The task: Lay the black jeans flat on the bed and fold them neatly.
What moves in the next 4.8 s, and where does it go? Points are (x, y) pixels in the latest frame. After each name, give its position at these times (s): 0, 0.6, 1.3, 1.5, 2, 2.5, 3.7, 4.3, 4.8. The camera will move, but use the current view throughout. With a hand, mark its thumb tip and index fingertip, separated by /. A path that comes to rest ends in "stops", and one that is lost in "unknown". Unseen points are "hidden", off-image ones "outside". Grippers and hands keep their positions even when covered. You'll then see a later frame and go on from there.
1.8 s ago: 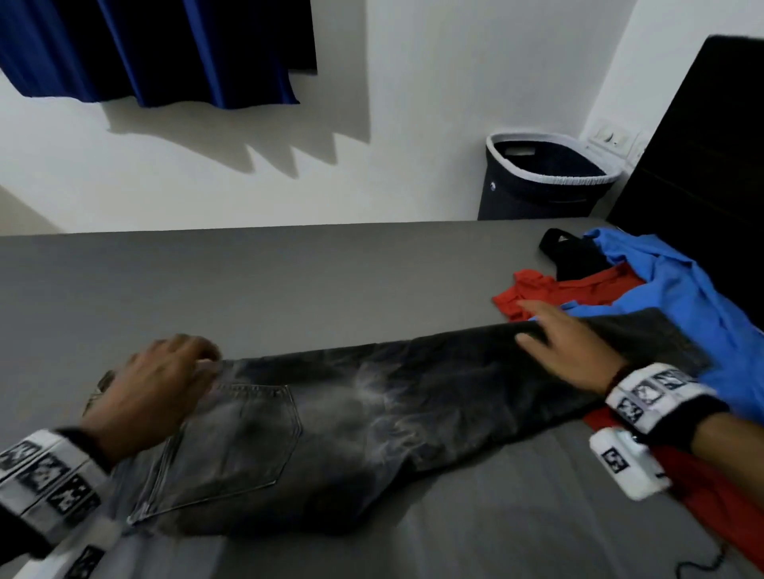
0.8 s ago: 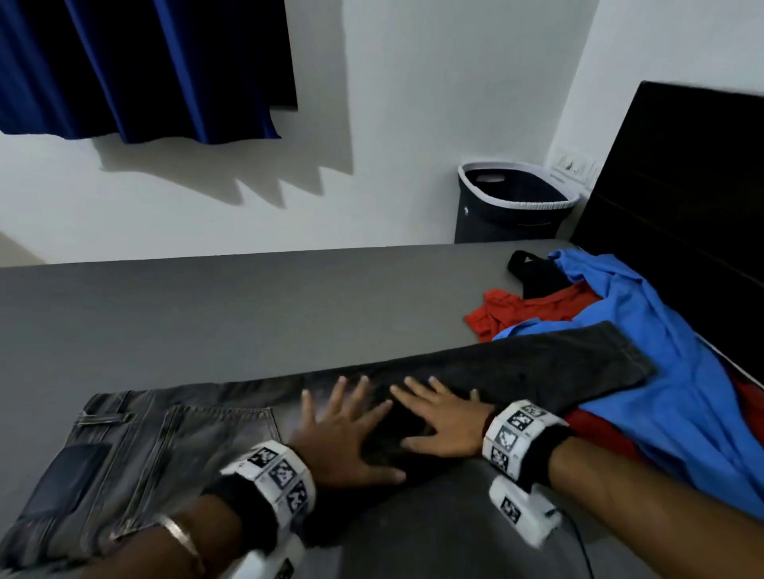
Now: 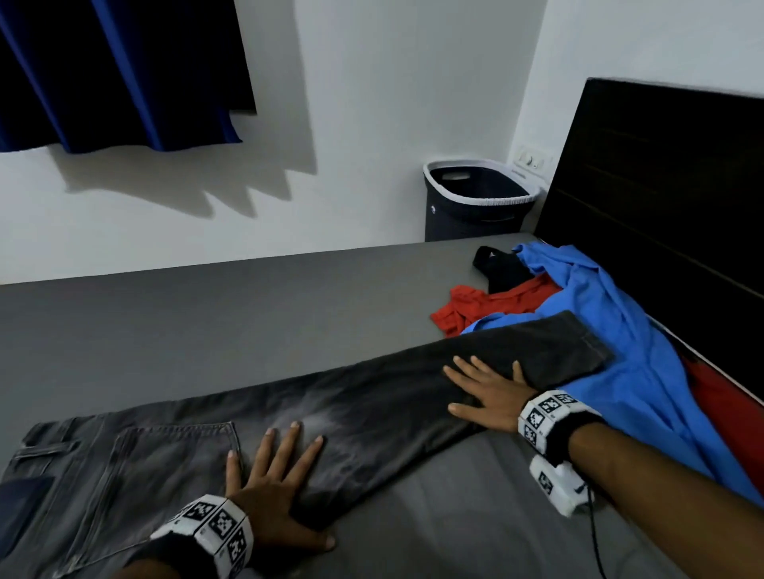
black jeans: (328, 436) (328, 436) (328, 436) (328, 436) (328, 436) (328, 436) (273, 467) (256, 469) (256, 469)
left hand: (336, 545)/(322, 434) (338, 550)/(323, 435) (219, 541)/(212, 473) (175, 557)/(189, 476) (136, 525)/(134, 451) (114, 533)/(100, 472) outside (258, 526)/(265, 453) (402, 450)/(367, 400)
right hand: (449, 405)/(449, 368) (421, 428)/(409, 375) (304, 518)/(319, 458) (326, 509)/(334, 451) (327, 508)/(336, 451) (319, 508)/(331, 452) (364, 474)/(377, 475) (454, 426)/(455, 433) (460, 404)/(463, 396)

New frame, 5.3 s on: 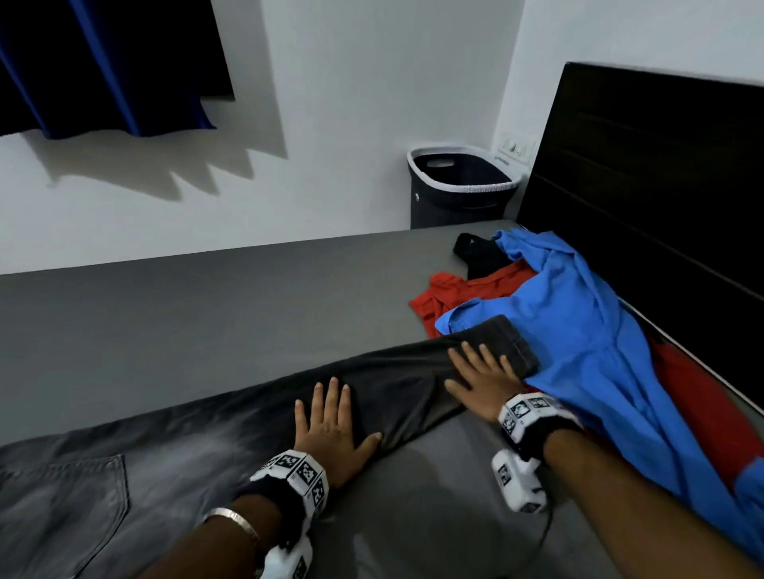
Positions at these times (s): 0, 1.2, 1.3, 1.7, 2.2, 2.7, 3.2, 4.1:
black jeans: (239, 454) (222, 453) (204, 457) (123, 480) (118, 496) (124, 497) (87, 513) (110, 512)
left hand: (378, 432)/(345, 384) (365, 412)/(343, 383) (340, 382)/(340, 387) (121, 390)/(215, 390) (166, 467)/(168, 454) (186, 454)/(190, 441) (189, 438)/(174, 413) (262, 547)/(218, 452)
right hand: (449, 380)/(453, 348) (461, 335)/(463, 329) (443, 320)/(445, 313) (212, 477)/(226, 424) (333, 471)/(346, 401) (385, 445)/(351, 387) (323, 448)/(318, 391) (352, 425)/(348, 436)

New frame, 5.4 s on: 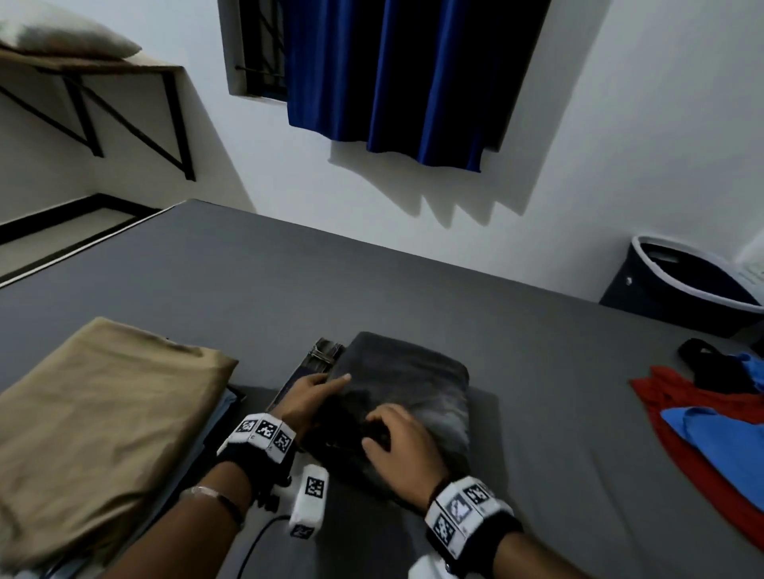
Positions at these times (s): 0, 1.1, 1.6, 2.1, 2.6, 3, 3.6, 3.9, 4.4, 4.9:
black jeans: (388, 400) (365, 410) (370, 416) (377, 421) (376, 427) (382, 451) (286, 417) (149, 410) (69, 426) (54, 432)
left hand: (354, 375)/(355, 387) (344, 371)/(333, 337) (375, 398)/(365, 359) (342, 381)/(296, 367) (325, 396)/(309, 407) (320, 412)/(310, 424) (191, 412)/(205, 408) (45, 462)/(54, 442) (2, 483)/outside (28, 426)/(14, 380)
right hand: (364, 442)/(369, 419) (388, 410)/(396, 377) (379, 409)/(391, 376) (418, 444)/(431, 406) (427, 427)/(427, 432) (430, 448)/(436, 439) (369, 424)/(372, 389) (237, 377)/(257, 342) (169, 357)/(167, 330) (91, 411)/(95, 356)

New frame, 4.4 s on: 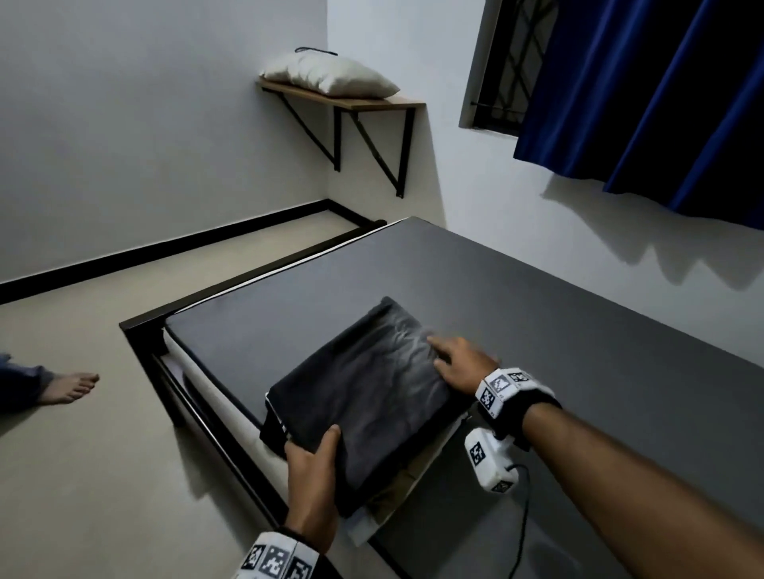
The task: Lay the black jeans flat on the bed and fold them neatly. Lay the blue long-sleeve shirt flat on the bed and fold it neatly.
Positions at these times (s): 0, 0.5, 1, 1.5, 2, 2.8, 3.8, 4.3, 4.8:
left hand: (332, 422)/(305, 417) (370, 390)/(362, 350) (372, 398)/(356, 362) (379, 399)/(360, 360) (492, 466)/(462, 429) outside outside unknown
right hand: (431, 360)/(426, 335) (385, 389)/(389, 344) (372, 397)/(377, 359) (416, 438)/(410, 400) outside/(646, 563) unknown

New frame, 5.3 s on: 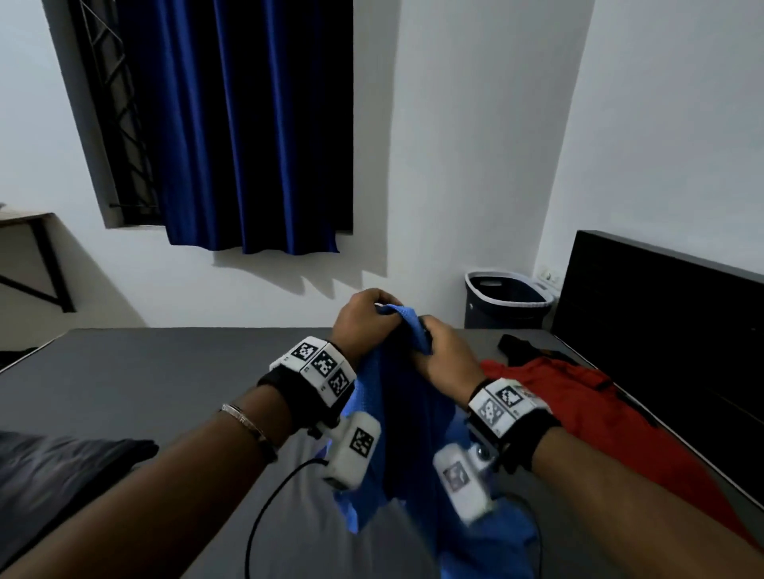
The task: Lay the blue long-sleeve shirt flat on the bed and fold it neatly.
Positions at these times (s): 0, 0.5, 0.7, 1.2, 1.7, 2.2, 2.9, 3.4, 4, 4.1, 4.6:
blue long-sleeve shirt: (412, 436) (418, 400) (404, 395) (403, 398) (393, 392) (406, 399) (356, 295) (381, 348) (358, 330) (358, 350) (368, 365)
left hand: (397, 316)/(398, 310) (292, 319)/(309, 311) (301, 285)/(307, 264) (266, 281)/(268, 293) (249, 283)/(236, 284) (284, 287)/(282, 255) (203, 77)/(207, 96) (184, 155)/(195, 157) (199, 152)/(194, 149) (192, 174)/(188, 172) (184, 146)/(182, 170)
right hand: (404, 353)/(405, 343) (449, 302)/(470, 287) (488, 291)/(476, 288) (473, 276)/(475, 284) (490, 262)/(489, 275) (468, 259)/(487, 269) (564, 139)/(549, 135) (579, 150)/(557, 135) (598, 161)/(582, 166) (596, 163)/(579, 159) (577, 192)/(570, 207)

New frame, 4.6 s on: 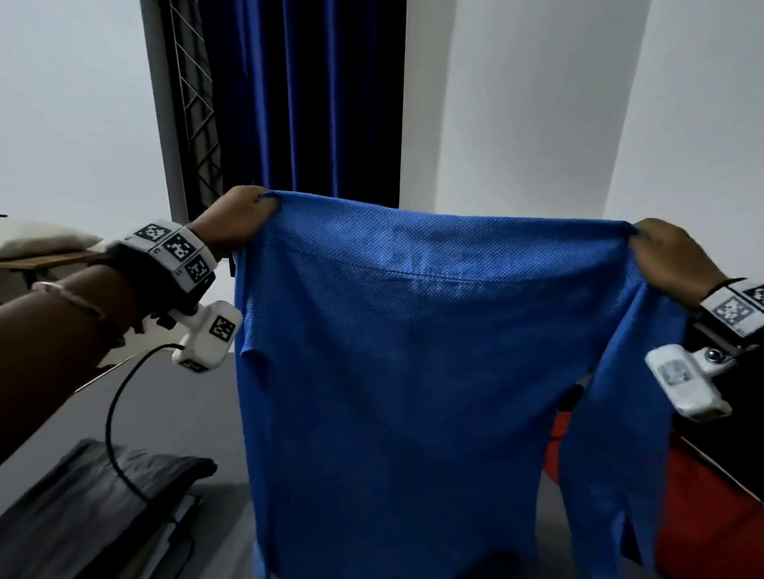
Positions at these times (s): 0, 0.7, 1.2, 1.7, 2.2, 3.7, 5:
blue long-sleeve shirt: (412, 400) (413, 408) (423, 346) (420, 400) (401, 436) (401, 479) (400, 505)
left hand: (275, 201)/(272, 221) (270, 213)/(275, 223) (232, 120)/(243, 116) (278, 211)/(288, 215) (317, 323)/(322, 322) (330, 563)/(309, 549) outside/(268, 571)
right hand: (633, 240)/(626, 253) (629, 239)/(618, 237) (722, 158)/(698, 157) (590, 232)/(579, 236) (500, 336)/(495, 336) (508, 576)/(511, 551) outside

